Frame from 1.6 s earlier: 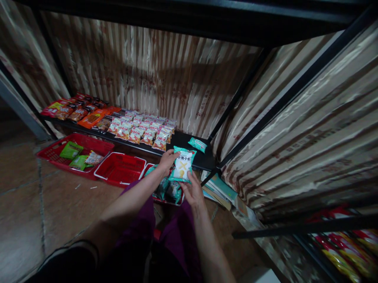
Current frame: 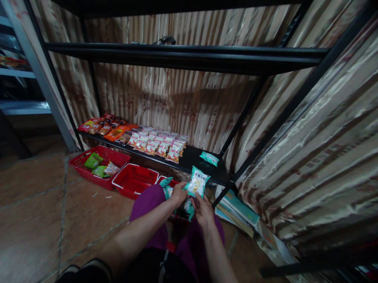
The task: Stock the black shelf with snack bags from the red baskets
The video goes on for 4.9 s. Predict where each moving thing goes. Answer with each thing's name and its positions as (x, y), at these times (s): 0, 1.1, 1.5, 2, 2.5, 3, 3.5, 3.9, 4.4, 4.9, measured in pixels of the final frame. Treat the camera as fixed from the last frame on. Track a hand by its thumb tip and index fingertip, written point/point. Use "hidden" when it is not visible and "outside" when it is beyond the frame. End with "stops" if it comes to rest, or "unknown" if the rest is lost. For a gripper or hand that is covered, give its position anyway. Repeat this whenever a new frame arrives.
teal snack bag: (197, 182) (196, 143) (193, 143) stops
teal snack bag: (209, 158) (209, 158) (209, 158) (209, 158) (206, 159) (202, 159) (195, 170) (198, 169) (203, 173) (198, 173)
left hand: (188, 194)/(191, 184) (194, 148)/(192, 144) (191, 148)/(191, 147) (191, 148)/(191, 148) (203, 154)/(203, 155) (196, 150)/(196, 152) (191, 150)/(188, 157) (193, 149)/(191, 159) (201, 162)/(198, 166) (196, 160)/(192, 168)
right hand: (196, 192)/(199, 190) (197, 145)/(197, 145) (195, 146)/(194, 146) (195, 145)/(196, 144) (207, 165)/(210, 157) (204, 166)/(211, 158) (200, 177)/(200, 170) (203, 177)/(205, 172) (207, 179)/(208, 176) (203, 183)/(207, 178)

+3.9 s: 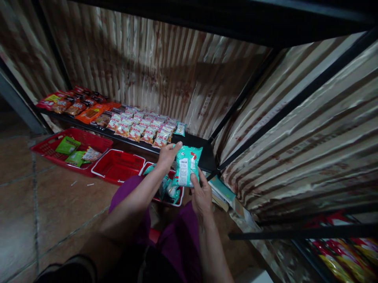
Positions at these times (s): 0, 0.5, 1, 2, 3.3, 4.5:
teal snack bag: (187, 165) (192, 167) (187, 167) (188, 170) (191, 173) (188, 171)
left hand: (183, 142)/(180, 152) (190, 156)/(187, 160) (186, 153)/(180, 161) (191, 169)/(186, 162) (184, 153)/(182, 155) (185, 155)/(182, 156)
right hand: (192, 174)/(194, 166) (196, 174)/(197, 169) (191, 179)/(195, 171) (192, 182)/(194, 180) (198, 187)/(198, 178) (194, 191)/(191, 181)

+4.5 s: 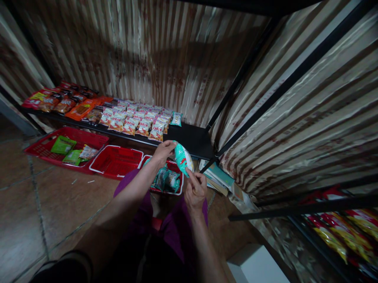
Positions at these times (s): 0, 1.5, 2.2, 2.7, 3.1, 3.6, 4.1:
teal snack bag: (184, 160) (188, 162) (177, 165) (184, 174) (189, 170) (184, 166) (185, 161)
left hand: (180, 143)/(177, 145) (176, 144)/(175, 149) (178, 150)/(176, 150) (185, 156)/(182, 158) (186, 164)/(184, 161) (180, 164)/(178, 162) (182, 162)/(180, 160)
right hand: (191, 178)/(187, 170) (191, 174)/(190, 175) (192, 177)/(190, 172) (196, 163)/(196, 164) (200, 160)/(201, 161) (198, 160)/(196, 161) (189, 171)/(191, 168)

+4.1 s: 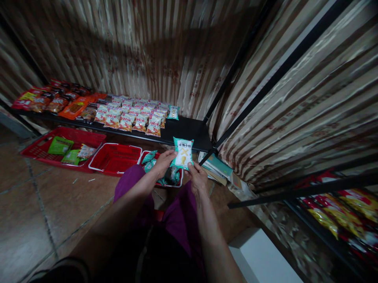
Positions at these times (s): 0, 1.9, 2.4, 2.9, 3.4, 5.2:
teal snack bag: (183, 153) (182, 131) (177, 112) (176, 113) (175, 114) (172, 117)
left hand: (179, 154)/(177, 153) (177, 137)/(176, 131) (174, 120)/(173, 114) (174, 121)/(172, 116) (174, 122)/(174, 117) (169, 150)/(169, 154)

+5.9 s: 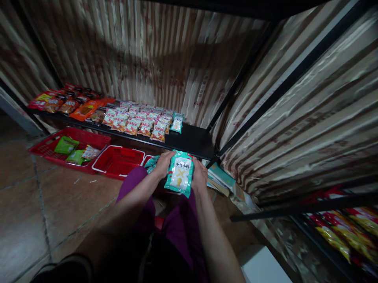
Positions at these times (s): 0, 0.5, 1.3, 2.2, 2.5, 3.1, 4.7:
teal snack bag: (180, 173) (183, 170) (181, 158) (179, 156) (180, 156) (179, 158) (176, 163)
left hand: (177, 153)/(176, 157) (180, 161)/(179, 164) (176, 157)/(175, 158) (174, 160)/(173, 162) (175, 160)/(173, 157) (182, 154)/(179, 149) (169, 147)/(170, 151)
right hand: (193, 158)/(190, 159) (195, 155)/(193, 159) (186, 165)/(186, 164) (183, 171)/(185, 167) (183, 172)/(185, 167) (186, 177)/(183, 166) (187, 175)/(187, 174)

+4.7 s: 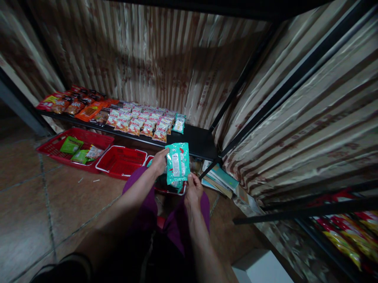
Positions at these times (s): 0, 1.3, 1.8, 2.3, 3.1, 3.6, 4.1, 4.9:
teal snack bag: (178, 163) (188, 163) (189, 164) (188, 161) (186, 156) (188, 155) (190, 155) (188, 152)
left hand: (171, 147)/(172, 151) (183, 169)/(183, 164) (182, 170)/(181, 164) (180, 174)/(181, 168) (178, 169)/(179, 164) (180, 170)/(182, 164) (181, 175)/(186, 163) (179, 159)/(178, 152)
right hand: (189, 175)/(189, 174) (198, 173)/(196, 171) (200, 161)/(200, 161) (200, 157)/(201, 159) (192, 166)/(193, 165) (193, 169)/(195, 163) (192, 167)/(192, 159) (192, 158)/(191, 158)

